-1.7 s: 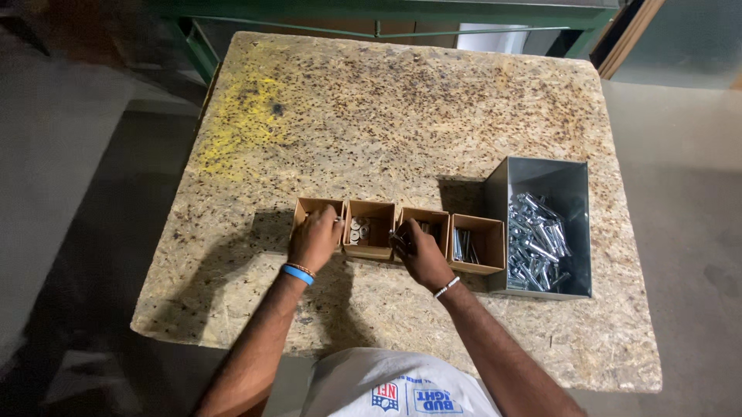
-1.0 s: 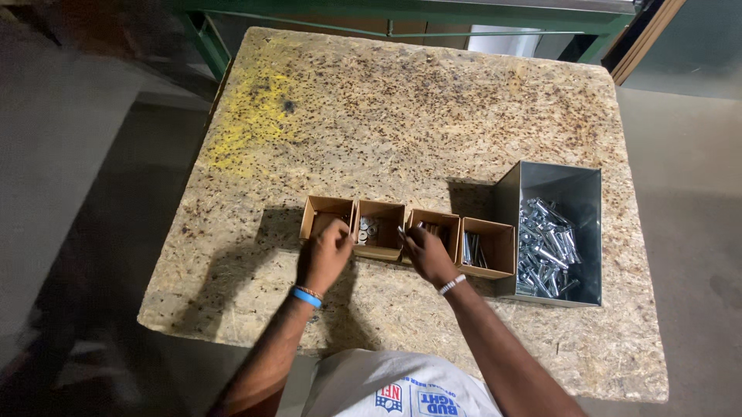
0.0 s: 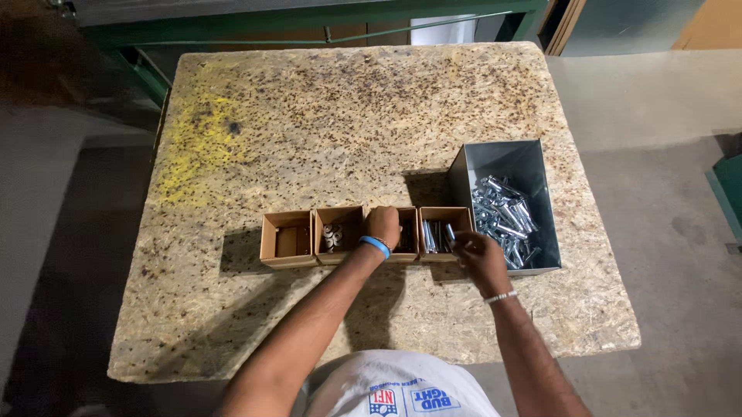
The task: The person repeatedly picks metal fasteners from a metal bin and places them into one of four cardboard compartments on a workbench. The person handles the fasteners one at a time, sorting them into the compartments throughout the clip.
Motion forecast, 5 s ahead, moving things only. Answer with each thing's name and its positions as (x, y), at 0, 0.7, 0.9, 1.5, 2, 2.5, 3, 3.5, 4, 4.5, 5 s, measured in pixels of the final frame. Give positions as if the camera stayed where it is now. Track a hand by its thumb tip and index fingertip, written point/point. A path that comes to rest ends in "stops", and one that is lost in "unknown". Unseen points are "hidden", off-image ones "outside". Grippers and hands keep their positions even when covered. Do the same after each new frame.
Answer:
silver anchor bolt: hidden hidden hidden hidden hidden (420, 274) (395, 291) (378, 273) (371, 264) (371, 264) (369, 249)
left hand: (403, 225)/(395, 227) (395, 235)/(385, 246) (389, 251)/(377, 265) (387, 271)/(375, 286) (383, 279)/(372, 295) (402, 279)/(402, 264) (381, 283)/(387, 275) (363, 269)/(375, 265) (360, 259)/(369, 257) (357, 261)/(362, 263) (321, 237)/(319, 239)
right hand: (452, 249)/(451, 237) (440, 234)/(436, 224) (483, 225)/(484, 214) (506, 240)/(525, 236) (517, 235)/(529, 230) (431, 266)/(423, 238) (390, 295)/(384, 291) (379, 284)/(375, 271) (377, 268)/(374, 271) (370, 274)/(366, 265) (373, 254)/(371, 251)

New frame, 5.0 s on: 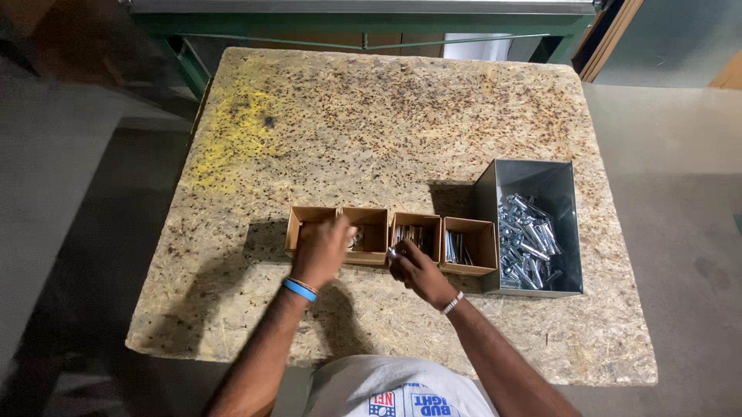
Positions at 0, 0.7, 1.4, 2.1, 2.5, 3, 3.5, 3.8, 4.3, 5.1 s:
silver anchor bolt: (394, 254) (384, 229) (427, 270) hidden hidden hidden hidden hidden hidden hidden
silver anchor bolt: hidden hidden hidden hidden hidden hidden (477, 261) (435, 285) (405, 279) (396, 266)
left hand: (350, 237)/(347, 239) (324, 240)/(320, 231) (412, 238)/(412, 250) (420, 236)/(410, 243) (402, 255)/(394, 268) (413, 261)/(408, 273) (426, 274)/(425, 267) (430, 289)/(430, 277) (390, 273)/(393, 272) (383, 257)/(383, 265)
right hand: (399, 260)/(396, 256) (377, 237)/(382, 234) (425, 284)/(429, 265) (458, 236)/(460, 233) (498, 239)/(498, 234) (526, 277)/(529, 273) (495, 269)/(482, 252) (435, 281)/(430, 297) (407, 279)/(398, 280) (394, 271)/(395, 268)

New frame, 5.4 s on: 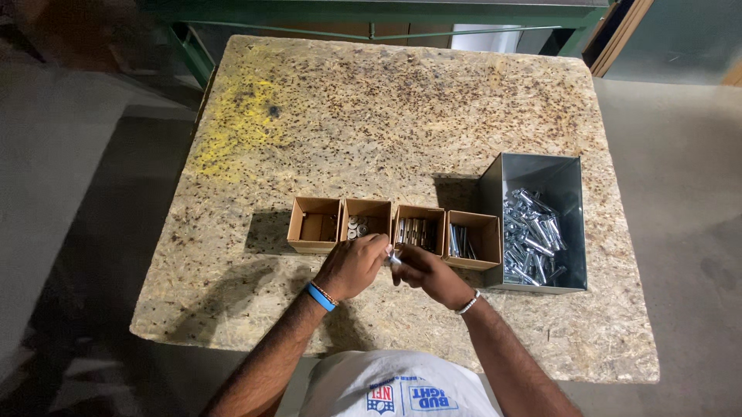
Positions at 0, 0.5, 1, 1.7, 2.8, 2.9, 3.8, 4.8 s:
silver anchor bolt: (394, 258) (391, 235) (376, 218) (400, 259) hidden hidden hidden hidden
left hand: (384, 249)/(382, 258) (328, 220)/(322, 218) (318, 229)/(318, 207) (399, 255)/(401, 266) (427, 227)/(421, 234) (428, 230)/(419, 238) (438, 257)/(425, 264) (396, 264)/(403, 262)
right hand: (399, 265)/(391, 256) (393, 235)/(393, 238) (371, 219)/(375, 214) (398, 264)/(400, 255) (463, 231)/(467, 229) (471, 230)/(475, 228) (529, 262)/(527, 256) (399, 276)/(402, 273)

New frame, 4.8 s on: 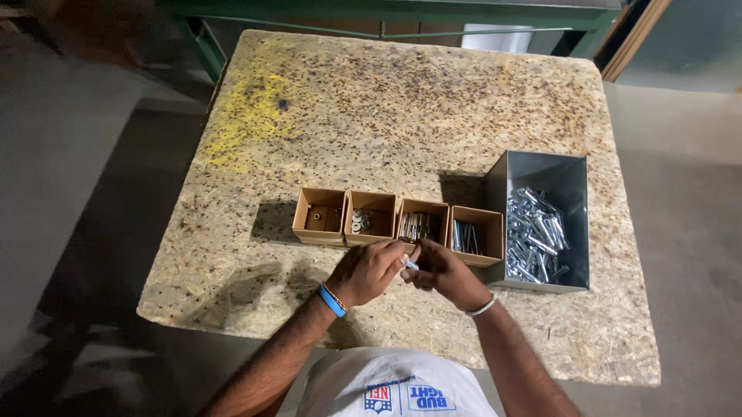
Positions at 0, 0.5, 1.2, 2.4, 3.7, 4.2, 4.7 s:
silver anchor bolt: (410, 264) (395, 248) (393, 239) (394, 229) (409, 256) (476, 252) (485, 235)
left hand: (400, 256)/(408, 255) (390, 240)/(384, 253) (386, 230)/(380, 245) (352, 211)/(348, 216) (411, 258)/(412, 264) (433, 220)/(423, 226) (431, 216)/(423, 222)
right hand: (403, 269)/(406, 266) (396, 259)/(392, 254) (394, 249)/(393, 241) (395, 233)/(390, 233) (403, 267)/(408, 250) (470, 265)/(473, 254) (481, 245)/(485, 236)

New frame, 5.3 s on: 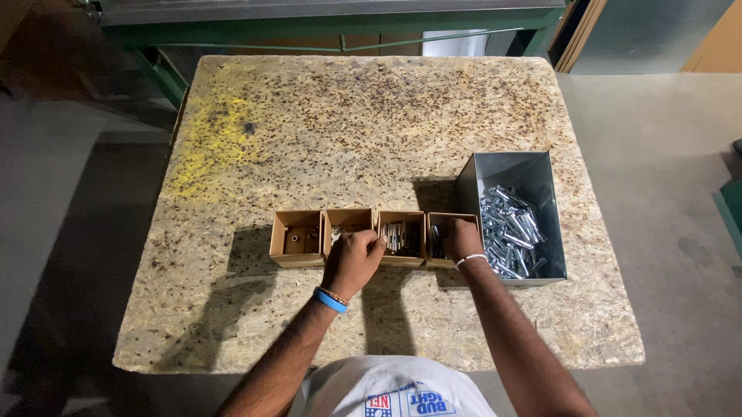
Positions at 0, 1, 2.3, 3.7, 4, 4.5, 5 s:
silver anchor bolt: hidden hidden (393, 291) hidden hidden (358, 260) (365, 248)
left hand: (383, 239)/(371, 257) (395, 267)/(387, 286) (392, 288)/(385, 303) (360, 253)/(353, 275) (352, 248)/(341, 270) (355, 245)/(344, 269) (324, 228)/(318, 233)
right hand: (446, 232)/(444, 231) (499, 264)/(497, 263) (394, 303)/(393, 309) (359, 274)/(355, 273) (350, 266)/(353, 269) (355, 267)/(358, 267) (367, 264)/(363, 257)

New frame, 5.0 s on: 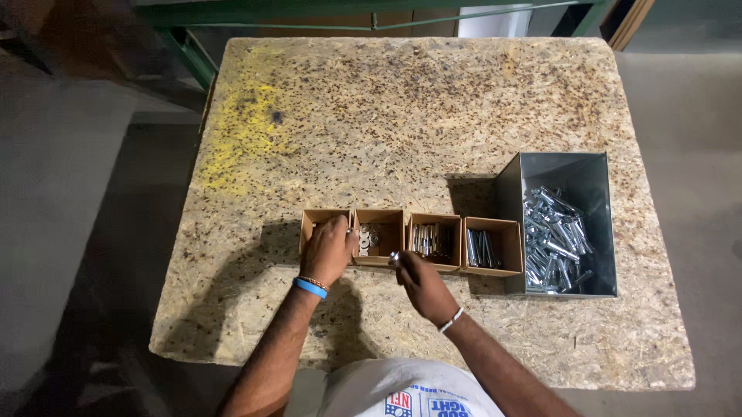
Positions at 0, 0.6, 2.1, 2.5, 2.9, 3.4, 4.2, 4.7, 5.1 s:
silver anchor bolt: (395, 257) (411, 234) (513, 253) hidden hidden hidden hidden hidden hidden
silver anchor bolt: hidden hidden hidden hidden hidden hidden (425, 318) (413, 309) (415, 302)
left hand: (353, 235)/(348, 240) (345, 254)/(339, 252) (433, 243)/(423, 263) (422, 274)/(411, 296) (399, 282)/(395, 301) (402, 275)/(398, 296) (415, 317)/(415, 312) (410, 295)/(400, 305) (409, 286)/(401, 301)
right hand: (397, 275)/(393, 266) (404, 243)/(410, 240) (506, 261)/(510, 254) (498, 247)/(496, 236) (554, 266)/(560, 267) (568, 263)/(570, 266) (427, 320)/(428, 335) (415, 321)/(410, 316) (411, 314)/(409, 299)

